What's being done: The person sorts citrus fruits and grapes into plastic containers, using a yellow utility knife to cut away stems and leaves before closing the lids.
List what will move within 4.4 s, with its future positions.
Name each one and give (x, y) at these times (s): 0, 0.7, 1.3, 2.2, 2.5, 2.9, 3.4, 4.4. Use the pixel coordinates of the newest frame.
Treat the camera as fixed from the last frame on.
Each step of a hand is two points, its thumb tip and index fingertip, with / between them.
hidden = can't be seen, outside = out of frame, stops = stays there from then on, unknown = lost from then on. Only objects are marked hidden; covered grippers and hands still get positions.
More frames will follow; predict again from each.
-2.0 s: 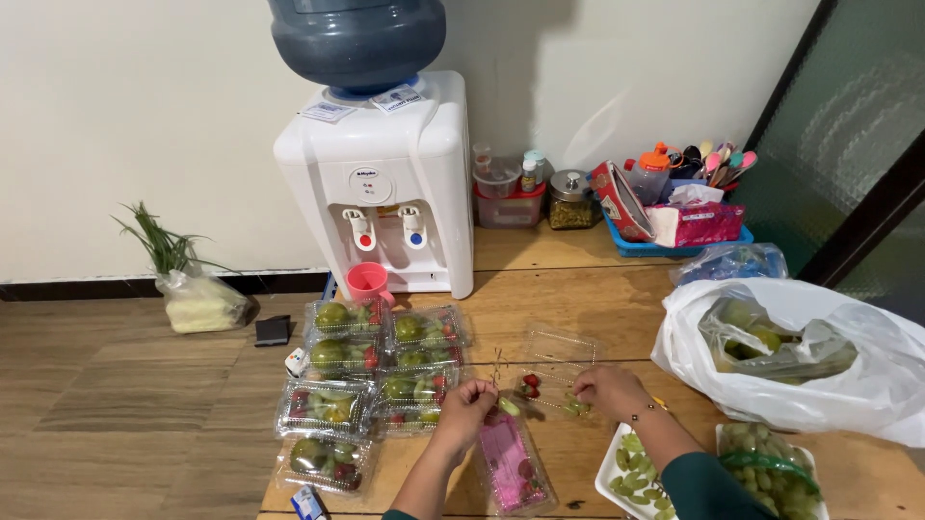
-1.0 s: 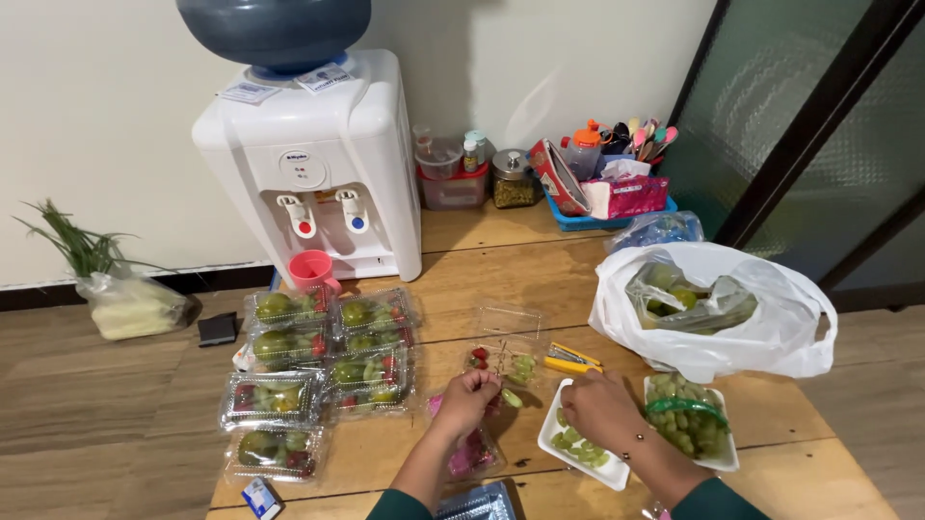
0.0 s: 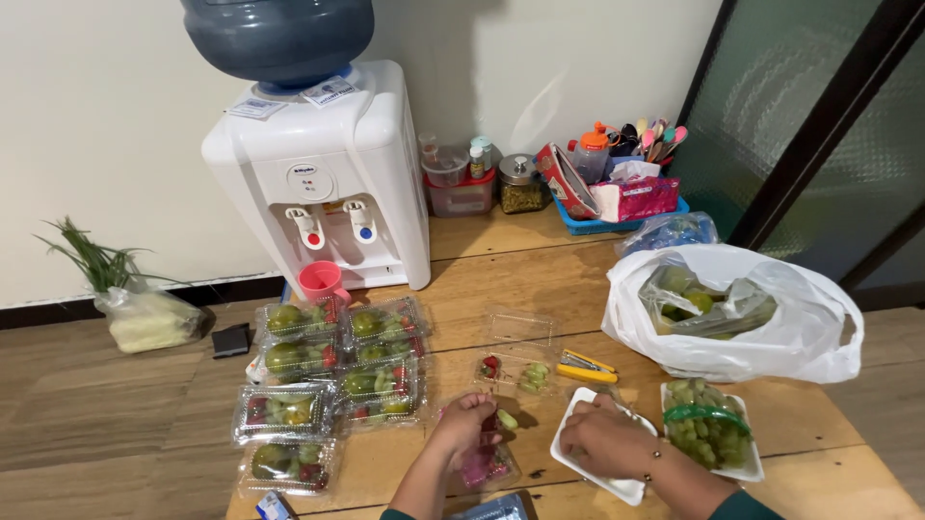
grape stem sprig with a green grape: (506, 417) (498, 412) (492, 387) (481, 369) (481, 380) (505, 397) (546, 421) (502, 405)
left hand: (493, 403)/(496, 405) (484, 396)/(490, 400) (491, 384)/(494, 384) (466, 366)/(470, 371) (463, 378)/(469, 379) (490, 390)/(493, 390) (536, 411)/(542, 414) (487, 399)/(499, 402)
right hand: (579, 459)/(573, 458) (539, 379)/(532, 375) (507, 394)/(501, 385) (545, 359)/(541, 348) (546, 370)/(540, 363) (572, 382)/(553, 361) (628, 468)/(617, 467) (603, 483)/(600, 480)

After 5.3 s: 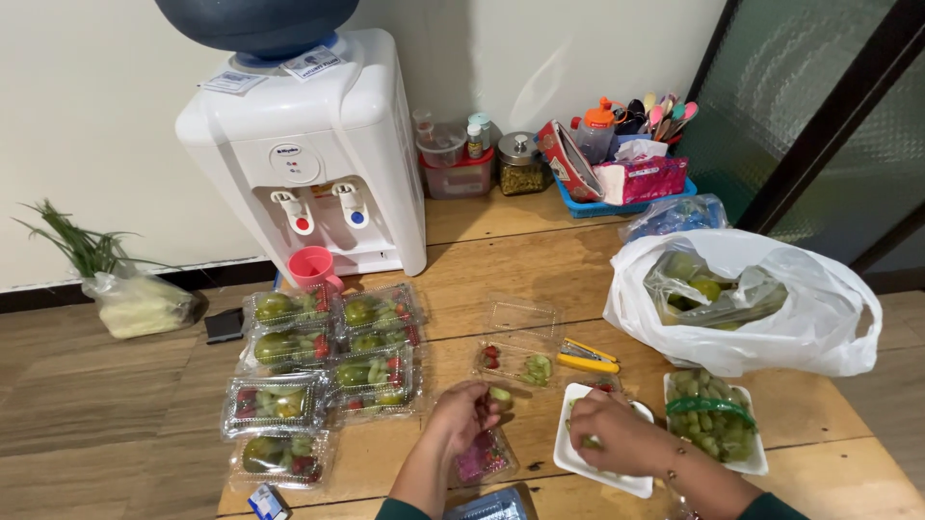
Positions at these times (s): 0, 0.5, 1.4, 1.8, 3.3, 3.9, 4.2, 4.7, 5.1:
grape stem sprig with a green grape: (499, 394) (536, 427) stops
left hand: (481, 384)/(493, 385) (521, 425)/(519, 426) (511, 392)/(501, 401) (508, 369)/(509, 375) (511, 385)/(517, 381) (525, 400)/(526, 395) (525, 405)/(522, 395) (509, 378)/(508, 375) (511, 383)/(507, 374)
right hand: (584, 454)/(580, 448) (543, 367)/(542, 362) (562, 359)/(548, 355) (546, 382)/(541, 368) (582, 399)/(585, 401) (591, 430)/(591, 424) (592, 443)/(588, 438) (547, 368)/(549, 368) (556, 353)/(548, 342)

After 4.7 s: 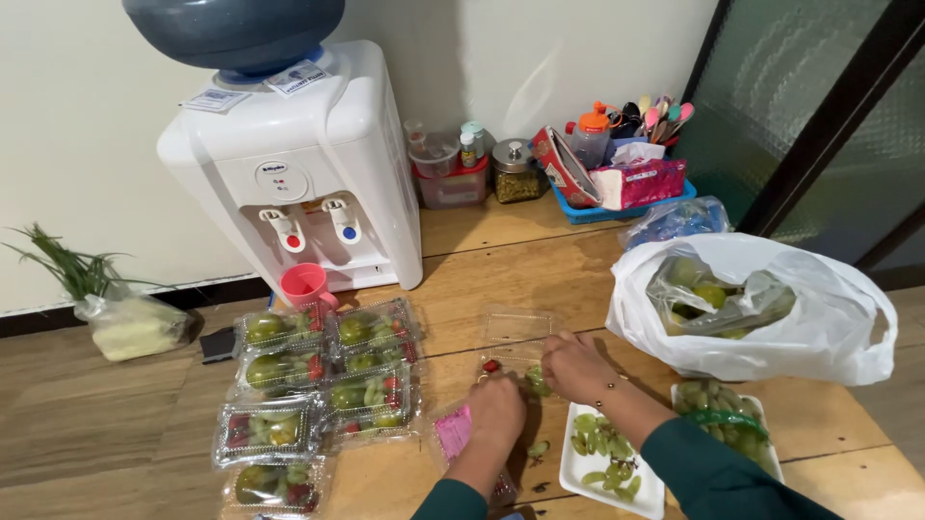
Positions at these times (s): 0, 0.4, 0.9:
left hand: (512, 391)/(511, 388) (513, 397)/(509, 388) (550, 382)/(546, 379)
right hand: (550, 380)/(552, 381) (559, 365)/(551, 353) (718, 326)/(713, 318)

